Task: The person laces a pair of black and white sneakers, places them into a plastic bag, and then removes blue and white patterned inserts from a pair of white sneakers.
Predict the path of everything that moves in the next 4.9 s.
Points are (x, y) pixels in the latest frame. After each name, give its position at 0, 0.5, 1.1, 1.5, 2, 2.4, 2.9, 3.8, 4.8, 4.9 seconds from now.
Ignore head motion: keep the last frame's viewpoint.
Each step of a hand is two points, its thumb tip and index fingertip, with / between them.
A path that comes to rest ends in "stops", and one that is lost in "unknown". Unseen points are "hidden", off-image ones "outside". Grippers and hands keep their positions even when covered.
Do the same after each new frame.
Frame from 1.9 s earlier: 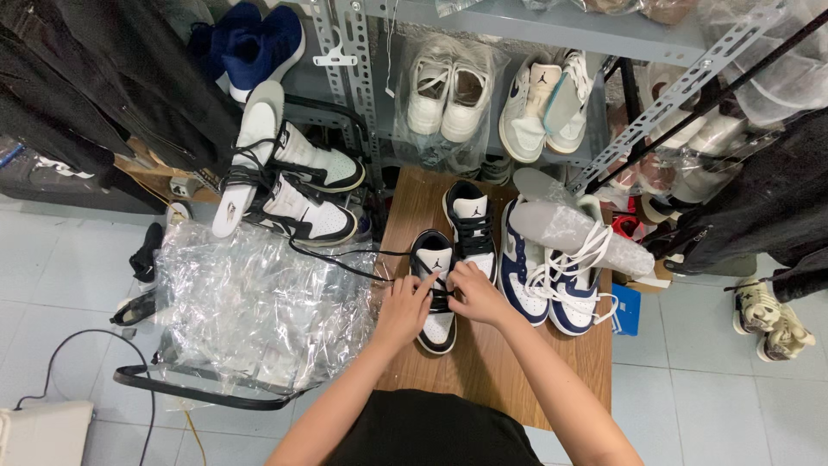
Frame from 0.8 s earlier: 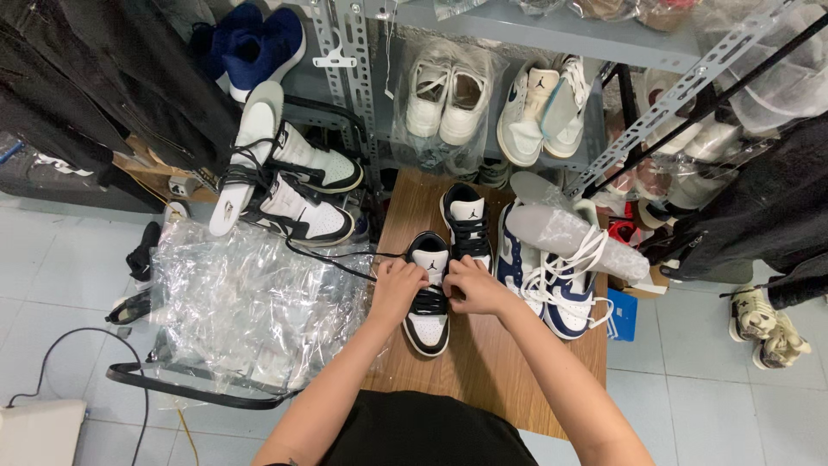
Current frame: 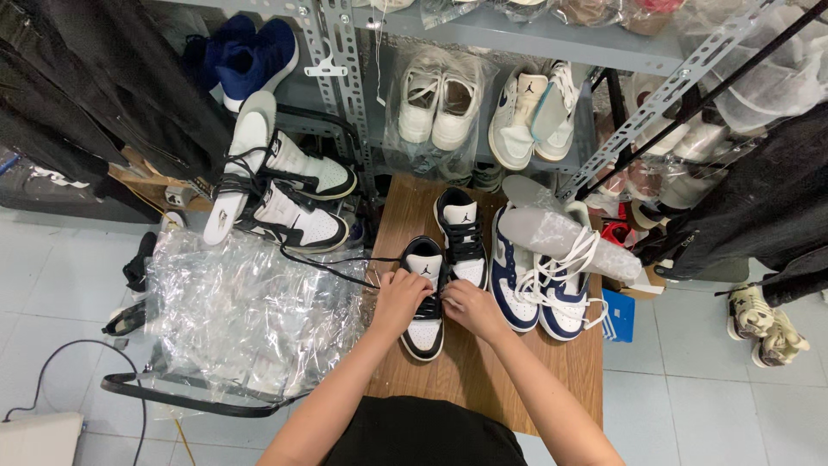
black and white low-top sneaker: (422, 299) (427, 299) (422, 301) (417, 300) (416, 300) (416, 300) (418, 300) (395, 301) (416, 300) (418, 299)
black shoelace: (427, 306) (428, 305) (423, 305) (419, 310) (419, 299) (410, 300) (393, 284) (391, 300) (389, 315) (392, 314)
left hand: (431, 292)/(428, 288) (430, 293)/(427, 289) (417, 287)/(415, 284) (425, 298)/(416, 294) (387, 308)/(385, 285) (379, 285)/(373, 280) (333, 264)/(331, 250) (362, 283)/(366, 270) (402, 289)/(403, 285) (403, 290)/(403, 286)
right hand: (447, 305)/(446, 296) (445, 313)/(449, 302) (445, 303)/(445, 292) (430, 303)/(441, 292) (569, 300)/(550, 297) (489, 342)/(479, 337) (414, 306)/(413, 290) (416, 311)/(401, 315) (419, 295)/(417, 290) (418, 297)/(416, 290)

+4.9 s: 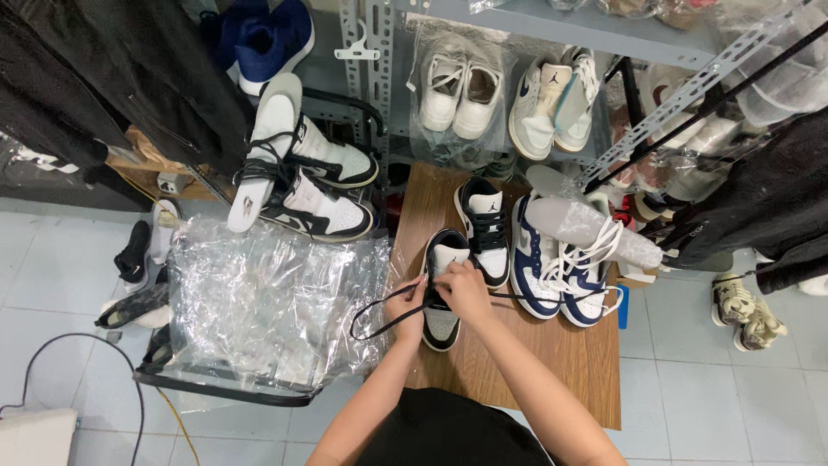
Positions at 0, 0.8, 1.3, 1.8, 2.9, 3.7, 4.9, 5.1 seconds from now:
black shoelace: (414, 307) (417, 304) (454, 292) (461, 289) (441, 295) (461, 301) (517, 293) (529, 294)
left hand: (423, 283)/(421, 279) (428, 280)/(419, 277) (427, 283)/(416, 272) (428, 286)/(419, 266) (430, 277)/(416, 278) (459, 262)/(450, 251) (480, 296)/(481, 288) (482, 300)/(485, 285)
right hand: (441, 289)/(438, 282) (437, 286)/(437, 284) (564, 269)/(566, 264) (653, 272)/(648, 276) (457, 288)/(461, 284) (466, 319)/(475, 324) (639, 298)/(639, 312) (699, 305)/(691, 327)

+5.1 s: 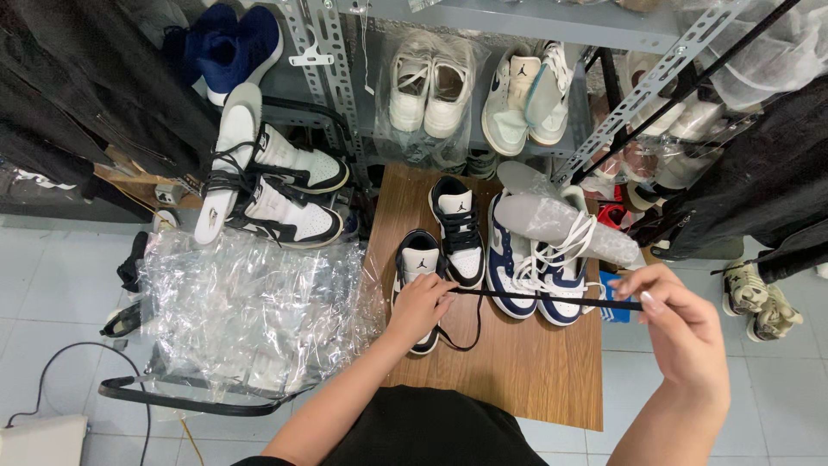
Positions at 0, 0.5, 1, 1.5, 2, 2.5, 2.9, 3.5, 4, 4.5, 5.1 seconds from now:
black shoelace: (492, 294) (458, 295) (445, 308) (429, 303) stops
left hand: (452, 300)/(455, 285) (486, 340)/(476, 288) (428, 293)/(428, 280) (416, 289)/(418, 247) (419, 287)/(420, 249) (417, 289)/(415, 253) (418, 289)/(416, 251) (413, 294)/(417, 246) (413, 292)/(412, 274) (410, 294)/(411, 283) (413, 298)/(410, 290)
right hand: (654, 303)/(646, 326) (590, 302)/(592, 286) (454, 291)/(451, 285) (438, 291)/(438, 288) (444, 290)/(445, 287) (437, 292)/(436, 288) (433, 291)/(433, 290) stops

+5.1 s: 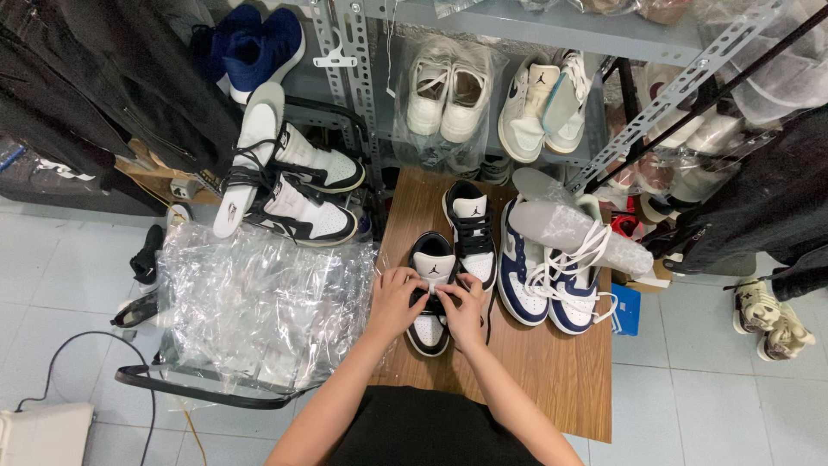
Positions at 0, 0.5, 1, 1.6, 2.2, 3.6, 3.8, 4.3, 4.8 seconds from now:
black shoelace: (432, 303) (417, 284) (409, 282) (424, 298) (436, 297) (458, 298) (497, 301) (440, 293) (385, 285)
left hand: (424, 299)/(421, 290) (312, 262)/(309, 254) (258, 232)/(235, 228) (404, 298)/(403, 286) (444, 284)/(450, 281) (452, 307)/(452, 298) (487, 308)/(494, 306) (424, 283)/(432, 284) (233, 272)/(244, 273)
right hand: (438, 294)/(439, 290) (456, 291)/(451, 287) (451, 295)/(450, 288) (440, 317)/(448, 313) (476, 294)/(479, 287) (578, 297)/(579, 288) (567, 286)/(567, 273) (429, 319)/(423, 298) (436, 268)/(439, 250)

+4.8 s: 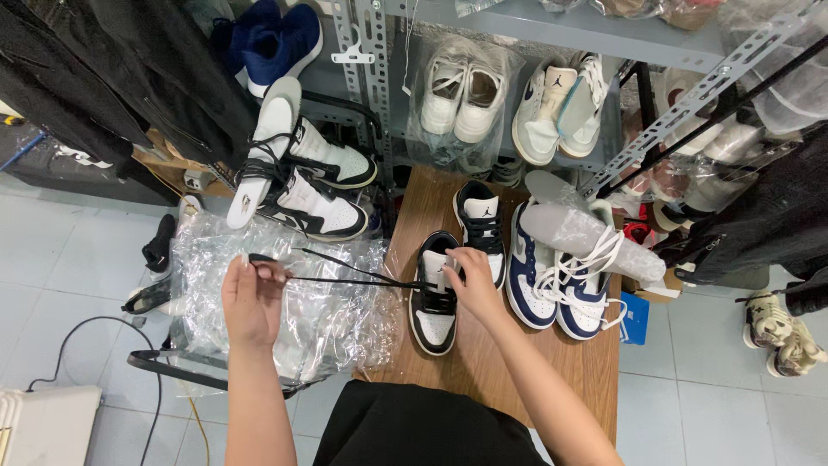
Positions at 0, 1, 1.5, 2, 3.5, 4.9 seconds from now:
black shoelace: (395, 283) (394, 291) (430, 298) (432, 298) (434, 297) (414, 291)
left hand: (247, 264)/(257, 265) (316, 272)/(325, 268) (426, 301)/(423, 298) (425, 293)/(425, 290) (430, 286)/(423, 286) (436, 289)/(433, 289)
right hand: (446, 269)/(450, 250) (436, 258)/(438, 256) stops

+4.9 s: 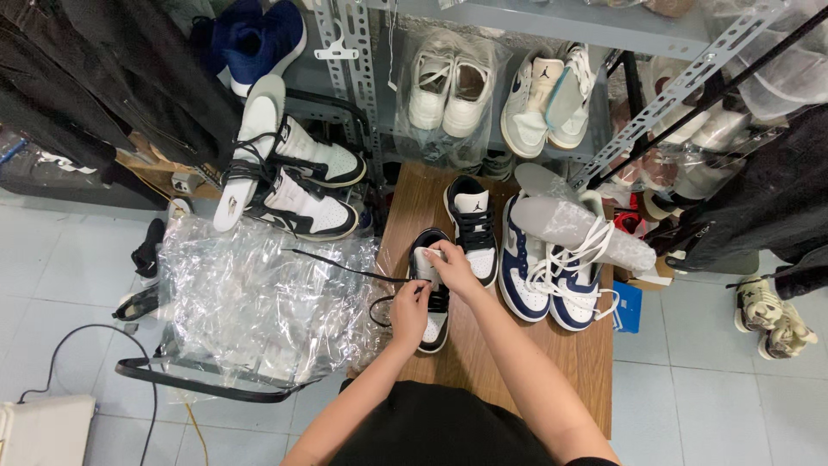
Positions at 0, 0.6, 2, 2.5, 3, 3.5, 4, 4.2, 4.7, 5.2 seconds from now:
black shoelace: (408, 287) (417, 289) (430, 293) (429, 296) (432, 295) (472, 288) (462, 301) (453, 303) (439, 299) (427, 295)
left hand: (429, 285)/(426, 285) (429, 283)/(428, 287) (401, 276)/(399, 278) (409, 285)/(407, 287) (405, 267)/(398, 255) (486, 276)/(487, 289) (463, 299)/(459, 305) (447, 301)/(445, 309) (429, 301)/(429, 306) (420, 307)/(417, 311)
right hand: (427, 253)/(430, 251) (438, 294)/(444, 295) (508, 274)/(500, 270) (453, 296)/(455, 303) (470, 291)/(479, 294) (538, 291)/(543, 299) (518, 315)/(526, 316) (509, 317)/(508, 309) (467, 330)/(468, 319) (470, 305)/(475, 301)

